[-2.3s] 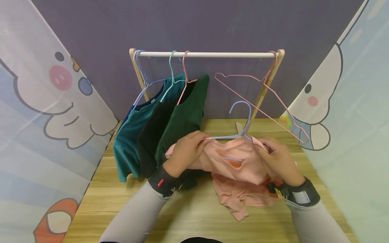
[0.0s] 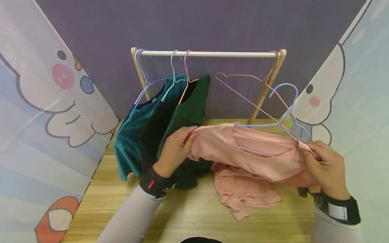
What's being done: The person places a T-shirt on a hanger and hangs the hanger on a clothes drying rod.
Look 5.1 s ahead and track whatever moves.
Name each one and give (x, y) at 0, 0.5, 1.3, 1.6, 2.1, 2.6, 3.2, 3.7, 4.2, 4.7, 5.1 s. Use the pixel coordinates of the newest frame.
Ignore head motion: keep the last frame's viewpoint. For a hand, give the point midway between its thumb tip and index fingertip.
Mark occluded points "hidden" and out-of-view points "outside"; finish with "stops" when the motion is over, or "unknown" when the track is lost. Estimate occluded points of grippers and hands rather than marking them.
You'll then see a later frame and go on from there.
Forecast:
pink T-shirt: (252, 167) (248, 175) (244, 175) (246, 175) (242, 167) (242, 170) (239, 177) (241, 179) (246, 164) (239, 158) (230, 156)
light blue hanger: (281, 124) (259, 134) (236, 136) (234, 133) (221, 119) (225, 128) (243, 145) (250, 144) (280, 122) (265, 111) (248, 113)
left hand: (197, 133) (213, 144) (206, 146) (202, 145) (190, 136) (195, 142) (210, 151) (203, 144) (181, 124) (170, 120) (176, 125)
right hand: (308, 150) (289, 156) (284, 157) (298, 151) (297, 149) (289, 145) (272, 174) (284, 181) (304, 167) (279, 160) (254, 157)

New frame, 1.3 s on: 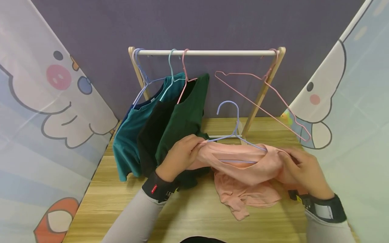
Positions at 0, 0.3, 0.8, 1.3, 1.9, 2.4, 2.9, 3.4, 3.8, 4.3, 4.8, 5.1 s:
pink T-shirt: (244, 175) (246, 174) (242, 167) (241, 170) (239, 177) (241, 178) (246, 164) (239, 158) (229, 155) (234, 141) (228, 132) (219, 134)
light blue hanger: (235, 136) (233, 133) (220, 119) (224, 128) (243, 144) (249, 144) (280, 121) (264, 110) (247, 112) (257, 85) (234, 61) (222, 70)
left hand: (205, 146) (201, 145) (189, 136) (194, 142) (209, 151) (202, 144) (179, 124) (169, 120) (174, 125) stops
right hand: (284, 156) (298, 150) (297, 148) (289, 144) (272, 173) (284, 181) (304, 166) (279, 159) (253, 156) (261, 130) (239, 100) (224, 105)

